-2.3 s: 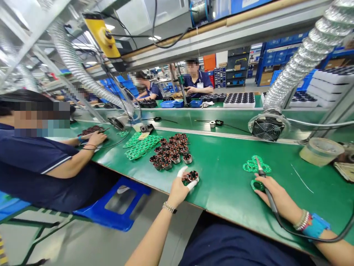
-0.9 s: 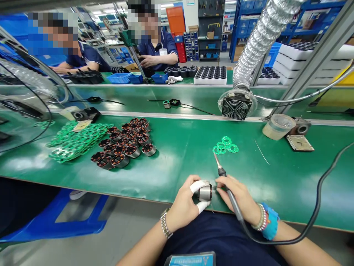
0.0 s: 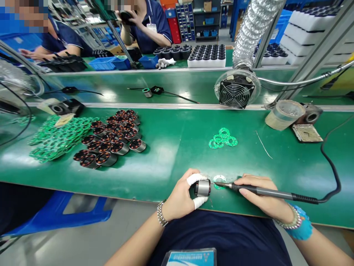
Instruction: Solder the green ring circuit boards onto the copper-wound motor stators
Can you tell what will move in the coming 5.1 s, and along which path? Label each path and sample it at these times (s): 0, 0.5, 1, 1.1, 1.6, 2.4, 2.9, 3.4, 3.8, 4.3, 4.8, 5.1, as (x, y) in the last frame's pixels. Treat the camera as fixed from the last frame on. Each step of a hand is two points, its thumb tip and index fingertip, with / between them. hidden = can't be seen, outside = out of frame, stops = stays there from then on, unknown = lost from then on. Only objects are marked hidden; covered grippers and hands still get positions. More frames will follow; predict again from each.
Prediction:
soldering iron: (257, 191) (257, 191) (257, 191) (257, 193) (260, 195) (305, 147) (246, 183) (238, 180) (214, 185) (220, 183) stops
green ring circuit board: (220, 182) (220, 182) (220, 182) (220, 182) (220, 182) (220, 182) (227, 174) (218, 174) (207, 181) (210, 182) stops
left hand: (205, 196)/(208, 180) (206, 197)/(208, 180) (206, 196)/(208, 180) (206, 196)/(208, 180) (206, 197)/(208, 180) (204, 196)/(206, 180) (212, 197)/(208, 176) (211, 197)/(205, 177) (205, 191)/(199, 178) (206, 193)/(201, 181) (202, 185)/(201, 185) (204, 186)/(199, 183)
right hand: (240, 188)/(234, 186) (240, 188)/(234, 186) (240, 189)/(234, 186) (240, 190)/(233, 188) (243, 191)/(236, 189) (289, 137)/(285, 129) (231, 180)/(229, 174) (215, 186)/(220, 168) (199, 196)/(198, 179) (205, 194)/(203, 178) stops

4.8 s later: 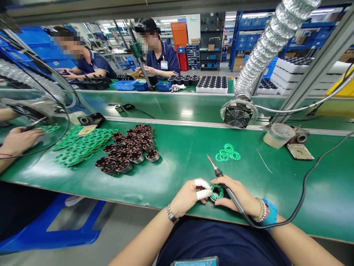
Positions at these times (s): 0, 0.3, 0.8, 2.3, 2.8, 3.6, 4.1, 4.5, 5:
soldering iron: (228, 189) (228, 190) (229, 191) (250, 200) (231, 191) (233, 193) (225, 193) (222, 195) (250, 203)
left hand: (213, 192)/(211, 192) (215, 192)/(209, 191) (213, 191)/(209, 193) (212, 189)/(208, 192) (210, 190)/(209, 189) (203, 198)/(206, 197) (215, 196)/(210, 196) (214, 193)/(210, 195) (211, 191)/(208, 192)
right hand: (215, 202)/(213, 184) (216, 202)/(213, 185) (217, 198)/(214, 185) (236, 197)/(230, 194) (218, 197)/(214, 184) (219, 197)/(217, 183) (219, 192)/(212, 189) (216, 191)/(209, 187) (238, 200)/(230, 195)

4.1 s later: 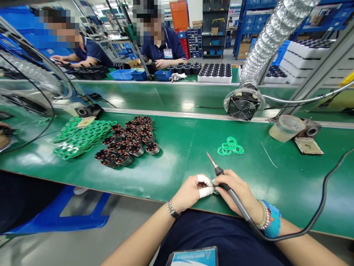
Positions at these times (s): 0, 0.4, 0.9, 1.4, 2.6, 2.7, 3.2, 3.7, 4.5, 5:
soldering iron: (228, 189) (225, 191) (255, 200) (253, 201) (229, 190) (226, 189) (250, 199) (256, 201) (249, 192) (238, 190)
left hand: (217, 191)/(212, 191) (216, 188)/(211, 190) (213, 186)/(210, 187) (213, 186)/(210, 187) (217, 191)/(212, 192) (217, 191)/(213, 191) (215, 190)/(211, 192) (214, 191)/(211, 192) (214, 191)/(210, 193) (219, 198)/(214, 176)
right hand: (221, 188)/(215, 184) (218, 186)/(211, 182) (242, 196)/(234, 192) (240, 198)/(231, 196) (220, 186)/(213, 181) (218, 185)/(211, 183) (237, 196)/(230, 190) (242, 198)/(234, 195) (233, 190)/(230, 181) (223, 193)/(221, 180)

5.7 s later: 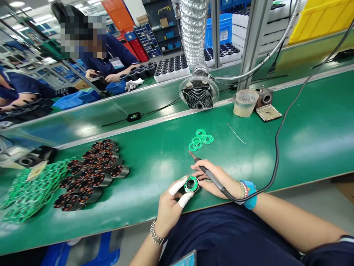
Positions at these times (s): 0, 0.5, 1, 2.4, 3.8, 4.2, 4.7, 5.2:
soldering iron: (210, 176) (211, 176) (206, 183) (204, 185) stops
left hand: (191, 192)/(188, 179) (192, 193)/(189, 180) (191, 200)/(183, 179) (184, 190)/(184, 195) (178, 194)/(182, 189) (183, 189)/(184, 195) (182, 189)/(184, 190) (179, 187)/(183, 189)
right hand: (199, 184)/(194, 169) (199, 182)/(193, 169) (196, 189)/(189, 179) (194, 190)/(188, 182) (193, 191)/(185, 181) stops

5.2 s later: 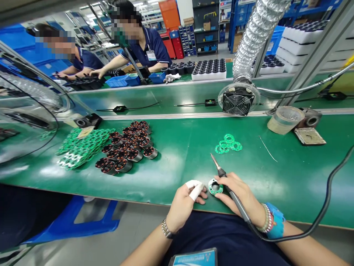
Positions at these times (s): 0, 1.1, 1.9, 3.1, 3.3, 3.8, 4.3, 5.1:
soldering iron: (231, 191) (231, 191) (233, 192) (233, 192) (232, 191) (233, 193) (249, 169) (245, 148)
copper-wound motor stator: (215, 188) (216, 188) (217, 190) (218, 189) (217, 189) (218, 189) (217, 187) (199, 104)
green ring circuit board: (216, 186) (216, 187) (218, 188) (218, 188) (218, 187) (219, 188) (218, 186) (198, 101)
left hand: (205, 185)/(207, 188) (212, 183)/(208, 179) (210, 184)/(210, 193) (209, 188)/(210, 190) (211, 186)/(209, 188) (204, 202)/(214, 187) (222, 199)/(221, 180) (203, 109)/(195, 99)
right hand: (218, 194)/(216, 184) (219, 194)/(215, 184) (221, 194)/(216, 182) (221, 195)/(217, 183) (221, 195)/(217, 184) (221, 195)/(217, 185) (239, 171)/(238, 161) (240, 151)/(236, 142)

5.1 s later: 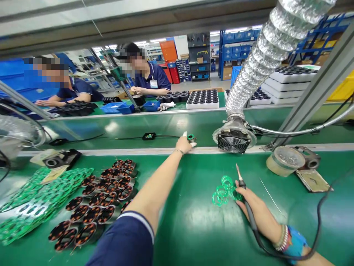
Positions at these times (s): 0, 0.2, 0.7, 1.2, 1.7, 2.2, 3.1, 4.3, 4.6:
soldering iron: (246, 199) (245, 204) (244, 252) outside outside outside outside (325, 226) (329, 214)
copper-wound motor stator: (191, 140) (179, 146) stops
green ring circuit board: (191, 137) (179, 142) stops
copper-wound motor stator: (126, 217) (126, 216) (126, 214) outside outside outside outside outside outside
green ring circuit board: (237, 195) (237, 198) (232, 246) outside (229, 263) stops
left hand: (196, 145)/(187, 134) (175, 164)/(170, 149) (134, 218)/(135, 210) outside/(193, 255) outside outside outside/(212, 265) outside outside
right hand: (240, 203)/(235, 192) (239, 204)/(235, 193) (236, 257)/(229, 239) outside outside outside outside (302, 213)/(297, 200) (303, 199)/(297, 188)

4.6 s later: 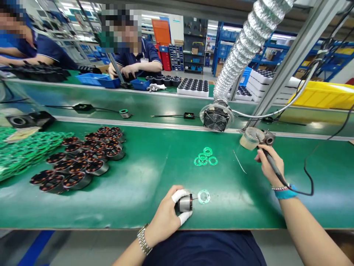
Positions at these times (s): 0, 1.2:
soldering iron: (270, 160) (208, 195)
green ring circuit board: (204, 197) (196, 197)
right hand: (257, 152)/(256, 147) (193, 207)/(193, 191)

